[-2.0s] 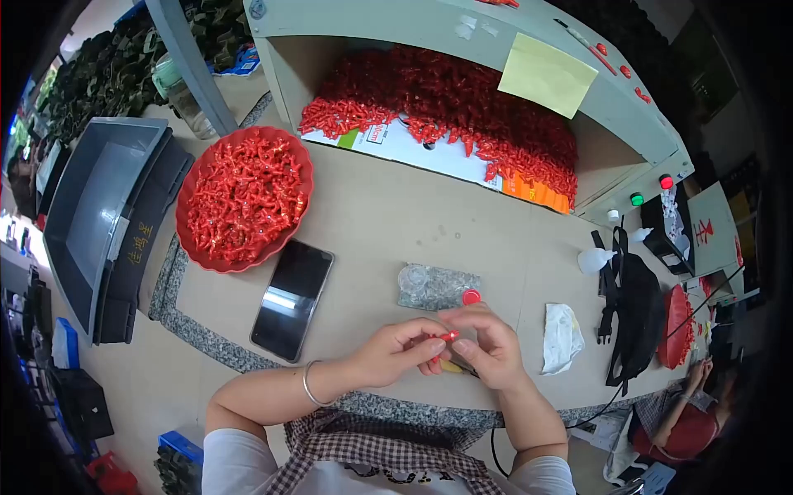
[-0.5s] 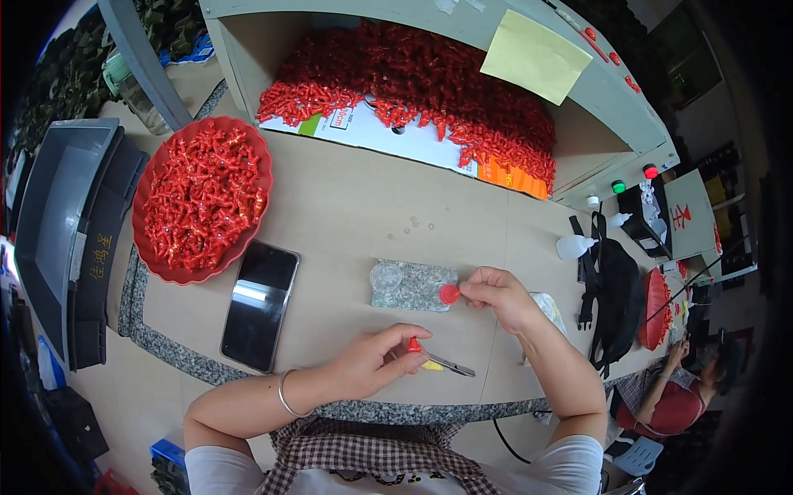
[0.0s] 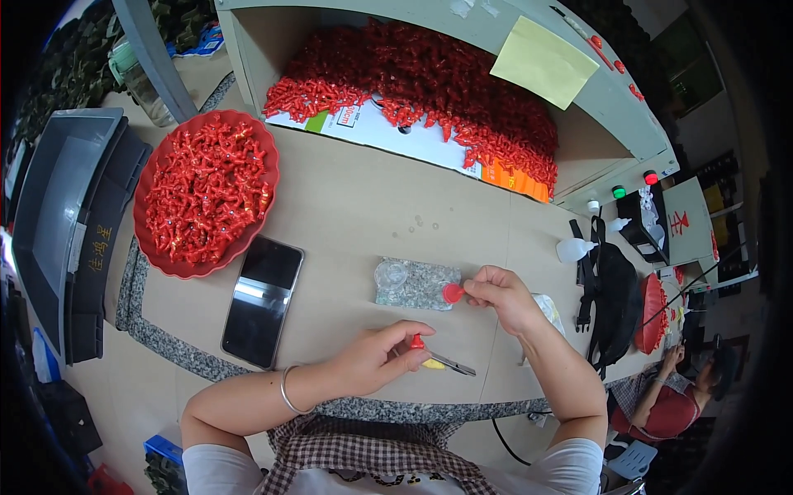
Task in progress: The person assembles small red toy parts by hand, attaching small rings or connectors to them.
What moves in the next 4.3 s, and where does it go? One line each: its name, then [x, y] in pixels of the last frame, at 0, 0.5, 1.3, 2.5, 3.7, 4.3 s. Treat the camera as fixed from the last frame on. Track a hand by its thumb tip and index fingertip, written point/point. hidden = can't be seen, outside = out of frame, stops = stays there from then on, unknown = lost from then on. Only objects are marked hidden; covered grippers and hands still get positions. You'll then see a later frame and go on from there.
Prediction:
red toy figure body: [418, 343] [419, 339] [419, 326] [413, 329] [381, 313] [359, 273]
small red toy limb: [462, 290] [463, 289] [465, 289] [426, 340] hidden hidden
left hand: [423, 357]/[431, 333] [422, 354]/[432, 328] [416, 336]/[426, 318] [405, 335]/[419, 319] [377, 317]/[381, 302] [360, 282]/[359, 262]

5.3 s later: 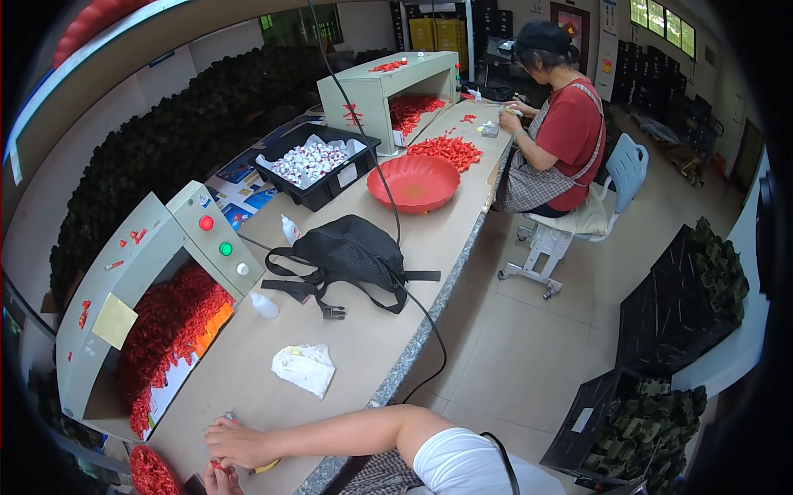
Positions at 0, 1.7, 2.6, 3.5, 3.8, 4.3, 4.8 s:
red toy figure body: [217, 464] [244, 463] [241, 460] [238, 457] [238, 457] [240, 462] [249, 467]
small red toy limb: hidden hidden hidden hidden hidden [250, 428] [250, 458]
left hand: [216, 465]/[221, 459] [246, 471]/[242, 460] [245, 467]/[237, 455] [241, 464]/[235, 448] [242, 464]/[231, 448] [243, 465]/[232, 450] [251, 467]/[251, 457]
right hand: [225, 464]/[227, 459] [252, 466]/[246, 460] [254, 462]/[246, 456] [219, 317]/[216, 312] [220, 311]/[215, 304] [252, 424]/[246, 421] [255, 460]/[248, 453]

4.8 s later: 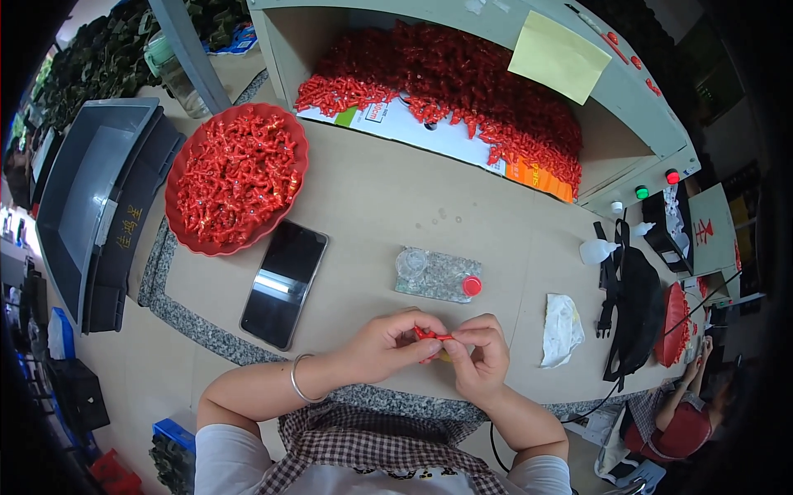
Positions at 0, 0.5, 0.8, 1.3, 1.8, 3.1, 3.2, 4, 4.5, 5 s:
red toy figure body: [425, 337] [418, 344] [422, 335] [422, 338] [419, 341] [409, 321] [415, 326] [422, 329] stops
small red toy limb: [445, 337] [444, 344] [492, 322] [497, 296] [512, 291] [495, 317] [502, 308] [479, 295] [480, 301] [482, 307]
left hand: [434, 345]/[445, 334] [432, 339]/[443, 333] [424, 332]/[440, 317] [426, 337]/[439, 321] [420, 340]/[433, 327] [416, 332]/[427, 296] [419, 335]/[431, 295] [418, 339]/[429, 313] [421, 339]/[432, 316] [422, 337]/[435, 318]
right hand: [445, 343]/[456, 335] [450, 354]/[454, 342] [492, 330]/[498, 321] [502, 298]/[502, 296] [525, 290]/[514, 291] [500, 322]/[502, 318] [506, 315]/[511, 309] [501, 312]/[489, 300] stops

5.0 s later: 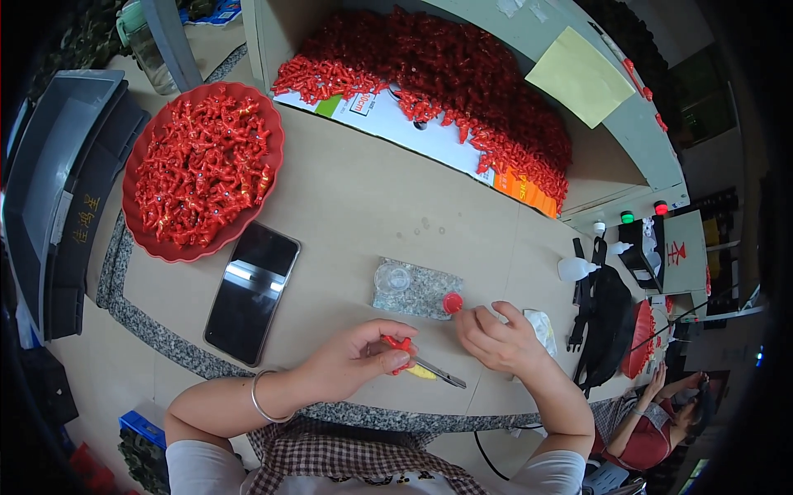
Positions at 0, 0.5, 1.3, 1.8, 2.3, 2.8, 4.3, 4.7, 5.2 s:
red toy figure body: [403, 348] [400, 337] [402, 345] [403, 343] [403, 342] [404, 341] hidden hidden [378, 334]
small red toy limb: [462, 325] [464, 333] [412, 355] [412, 351] [411, 347] [411, 343] hidden hidden hidden
left hand: [400, 356]/[413, 334] [396, 343]/[410, 319] [395, 350]/[407, 332] [399, 350]/[412, 336] [398, 348]/[405, 337] [396, 346]/[405, 333] [395, 354]/[406, 341] [392, 349]/[401, 337] [375, 344]/[380, 331]
right hand: [476, 328]/[466, 318] [469, 344]/[469, 336] [417, 361]/[421, 354] [413, 355]/[425, 348] [411, 352]/[418, 345] [409, 349]/[417, 342] [410, 359]/[417, 354] [408, 354]/[415, 348] [399, 350]/[404, 342]

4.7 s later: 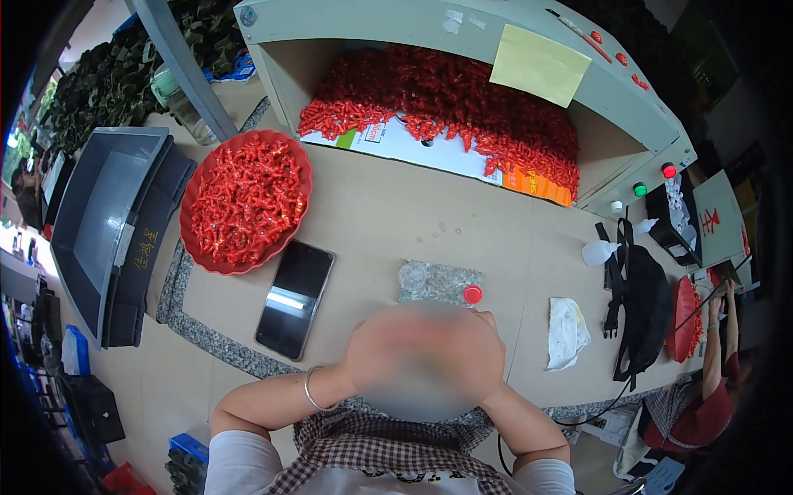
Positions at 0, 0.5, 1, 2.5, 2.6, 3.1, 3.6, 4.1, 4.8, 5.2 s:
red toy figure body: hidden [407, 327] [398, 321] [429, 329] [428, 329] [433, 348] [439, 338] [436, 328] [441, 347] [417, 309]
left hand: [420, 340]/[427, 327] [405, 336]/[409, 324] [398, 329]/[398, 313] [423, 338]/[432, 319] [424, 337]/[434, 313] [423, 338]/[444, 314] [422, 338]/[440, 325] [426, 333]/[441, 320] [421, 336]/[435, 324] [408, 321]/[408, 305]
right hand: [434, 342]/[440, 337] [426, 339]/[429, 331] [421, 337]/[427, 331] [438, 342]/[445, 333] [439, 343]/[446, 331] [451, 341]/[445, 321] [458, 333]/[456, 313] [456, 325]/[454, 313] [461, 329]/[455, 318] [512, 316]/[519, 315]

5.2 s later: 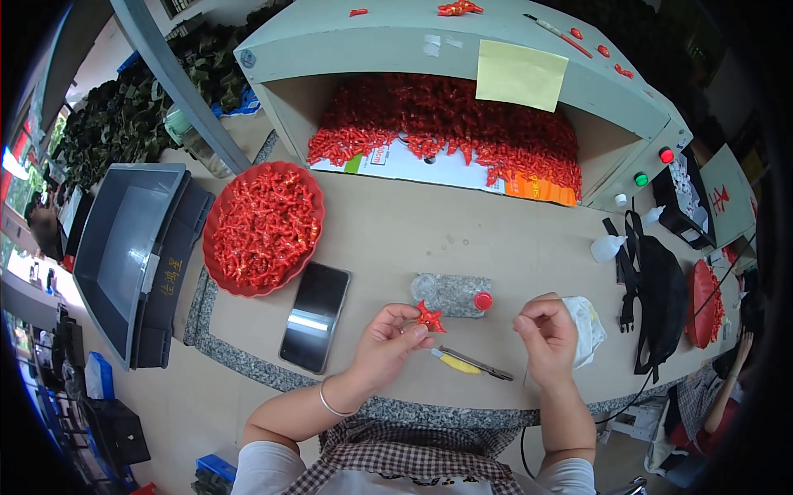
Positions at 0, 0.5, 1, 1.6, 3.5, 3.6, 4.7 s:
red toy figure body: [429, 318] [419, 308] [324, 265] hidden hidden hidden hidden
red toy figure body: hidden hidden hidden hidden [456, 350] [456, 349] [440, 336]
left hand: [420, 329]/[420, 314] [411, 321]/[406, 306] [316, 274]/[309, 257] [400, 176]/[404, 157] [450, 360]/[472, 334] [450, 359]/[472, 333] [442, 345]/[454, 326]
right hand: [520, 317]/[526, 315] [528, 299]/[521, 297] [533, 299]/[527, 295] [521, 300]/[520, 293] [399, 142]/[405, 135] [401, 140]/[407, 134] [471, 326]/[463, 324]

